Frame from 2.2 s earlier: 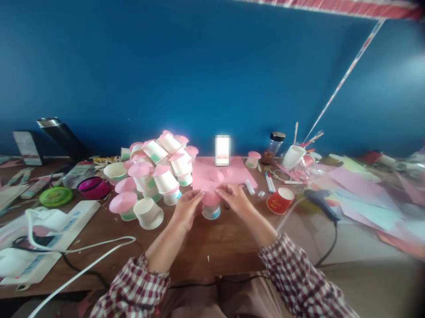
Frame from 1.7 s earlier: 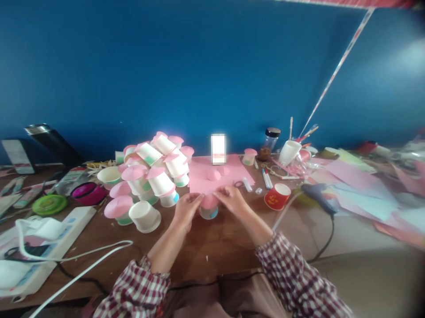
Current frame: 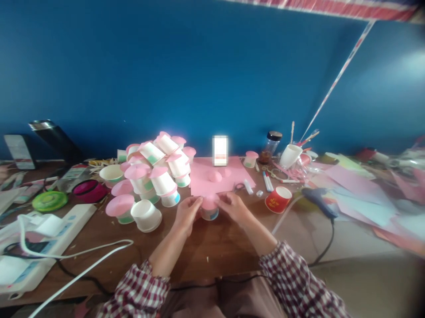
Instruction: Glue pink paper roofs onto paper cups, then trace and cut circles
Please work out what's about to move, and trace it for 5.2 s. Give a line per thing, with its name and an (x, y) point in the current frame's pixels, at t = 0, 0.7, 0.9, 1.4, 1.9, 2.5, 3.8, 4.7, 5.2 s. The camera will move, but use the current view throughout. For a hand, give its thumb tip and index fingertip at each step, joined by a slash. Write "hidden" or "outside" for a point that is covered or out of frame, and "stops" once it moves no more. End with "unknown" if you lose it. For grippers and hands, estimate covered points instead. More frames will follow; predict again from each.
pink paper cone roof: (209, 203) (209, 202) (209, 202) (207, 201) (194, 189) (183, 200) (139, 212) (136, 206) (136, 206)
white paper cup with blue print: (210, 214) (210, 214) (209, 213) (206, 213) (192, 202) (181, 213) (141, 226) (140, 218) (140, 218)
white paper cup with blue print: (145, 216) (145, 216) (145, 216) (145, 216) (145, 216) (145, 216) (163, 258) (185, 224) (186, 223)
left hand: (206, 195)/(202, 199) (206, 196)/(202, 199) (204, 195)/(202, 200) (193, 196)/(197, 199) (220, 240)/(215, 244) (157, 223)/(126, 216) (162, 268)/(144, 256) (188, 238)/(166, 216) (189, 237)/(171, 215)
right hand: (215, 199)/(216, 197) (214, 199)/(216, 198) (213, 207)/(216, 196) (210, 213)/(213, 199) (197, 203)/(202, 191) (188, 214)/(192, 199) (149, 226)/(148, 208) (179, 224)/(178, 203) (180, 219)/(181, 197)

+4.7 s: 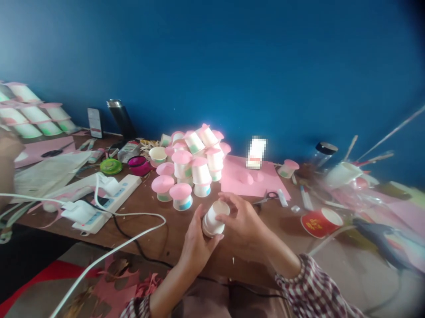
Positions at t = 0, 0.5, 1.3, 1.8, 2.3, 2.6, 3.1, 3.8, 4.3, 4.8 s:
white paper cup with blue print: (216, 217) (218, 217) (245, 219) (246, 229) (244, 231) (245, 227) (241, 215) (240, 216) (239, 216) (243, 219)
white paper cup with blue print: hidden hidden (199, 207) (198, 201) (195, 199) stops
blue hot glue gun: (386, 241) (386, 241) (386, 241) (386, 241) (386, 241) (386, 241) (386, 241) (386, 241) outside (368, 239)
left hand: (218, 232)/(202, 205) (219, 232)/(205, 205) (203, 217)/(188, 196) (201, 211)/(189, 195) (200, 211)/(185, 196) (237, 236)/(233, 215) (246, 222)/(241, 203) (246, 223)/(238, 204) (247, 223)/(238, 204) (246, 224)/(242, 205)
right hand: (217, 217)/(217, 196) (219, 212)/(221, 191) (259, 212)/(258, 200) (259, 221)/(257, 209) (259, 223)/(257, 210) (257, 223)/(259, 209) (270, 226)/(270, 212) (380, 247)/(384, 243) outside (375, 253)/(359, 266)

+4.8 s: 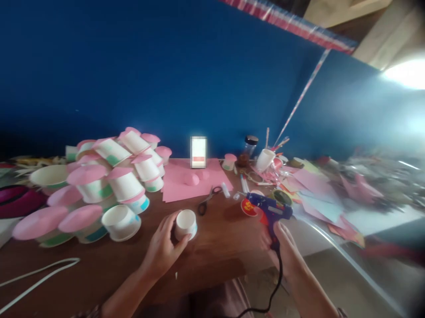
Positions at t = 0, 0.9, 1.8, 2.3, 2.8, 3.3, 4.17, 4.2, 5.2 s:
blue hot glue gun: (271, 210) (225, 231) (227, 233) (224, 234) (227, 232) (223, 237) (222, 235) (222, 235) (293, 206)
right hand: (274, 221)/(268, 234) (223, 247)/(221, 254) (225, 250)/(227, 253) (224, 250)/(227, 256) (225, 249)/(224, 250) (221, 254)/(227, 262) (220, 252)/(223, 256) (220, 253)/(222, 256) (294, 217)/(299, 207)

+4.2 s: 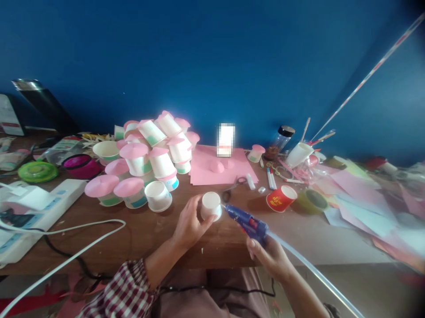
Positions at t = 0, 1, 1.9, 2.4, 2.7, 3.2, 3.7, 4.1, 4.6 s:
blue hot glue gun: (250, 223) (332, 209) (328, 206) stops
pink paper cone roof: (217, 167) (217, 167) (217, 167) (217, 167) (217, 164) (212, 183) (212, 195) (211, 201) (211, 202)
left hand: (213, 214)/(204, 196) (216, 214)/(204, 197) (214, 214)/(205, 197) (209, 215)/(205, 193) (212, 217)/(203, 193) (203, 188)/(203, 182) (208, 185)/(206, 187) (211, 193)/(205, 190) (211, 193)/(204, 189)
right hand: (248, 240)/(249, 243) (333, 221)/(340, 211) (268, 189)/(268, 179) (212, 168)/(216, 158) (216, 165)/(219, 156) (209, 189)/(211, 164) (222, 185)/(220, 180) (219, 195)/(221, 192) (219, 196)/(222, 192)

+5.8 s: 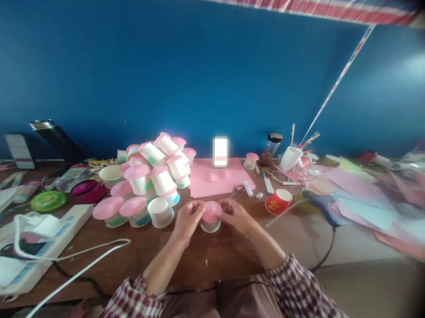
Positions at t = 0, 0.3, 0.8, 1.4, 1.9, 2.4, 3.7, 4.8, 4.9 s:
white paper cup with blue print: (211, 225) (211, 226) (211, 226) (211, 226) (209, 225) (195, 212) (159, 222) (159, 218) (159, 218)
white paper cup with blue print: (161, 212) (161, 212) (161, 212) (161, 212) (161, 212) (161, 212) (165, 252) (204, 217) (205, 217)
pink paper cone roof: (211, 211) (211, 212) (210, 212) (211, 211) (210, 212) (200, 199) (157, 209) stops
left hand: (206, 204)/(204, 203) (205, 210)/(204, 208) (205, 210)/(205, 208) (205, 209)/(204, 208) (203, 209)/(203, 208) (180, 228)/(178, 225) (167, 259)/(150, 244) (202, 238)/(187, 214) (203, 236)/(191, 215)
right hand: (216, 213)/(218, 205) (214, 216)/(218, 205) (213, 216)/(217, 206) (216, 216)/(218, 205) (213, 228)/(213, 208) (199, 215)/(203, 201) (160, 225)/(163, 207) (209, 211)/(209, 201) (209, 212)/(209, 202)

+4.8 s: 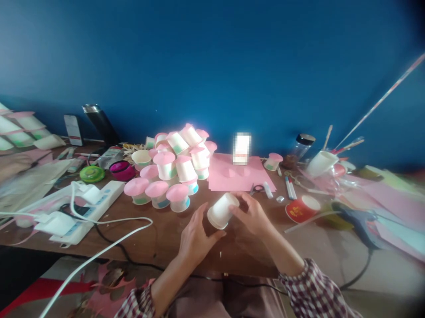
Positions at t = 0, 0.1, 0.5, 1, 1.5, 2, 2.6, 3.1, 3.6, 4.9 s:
white paper cup with blue print: (222, 210) (223, 210) (237, 196) (247, 215) (240, 223) stops
white paper cup with red print: hidden hidden (215, 211) (210, 202) stops
blue hot glue gun: (359, 221) (359, 221) (359, 221) (359, 221) (359, 221) (359, 221) (368, 222) outside (313, 230) hidden
left hand: (219, 229)/(207, 204) (220, 228)/(210, 206) (213, 220)/(208, 205) (209, 218)/(198, 199) (240, 231)/(237, 213) (241, 227)/(234, 209) (243, 228)/(233, 209) (244, 228)/(235, 209) stops
right hand: (230, 205)/(230, 195) (230, 206)/(230, 196) (250, 190)/(246, 184) (256, 214)/(257, 195) (244, 227)/(248, 205) (345, 224)/(348, 218) (367, 230)/(374, 222) (418, 245)/(403, 246) (314, 245)/(302, 242) unknown

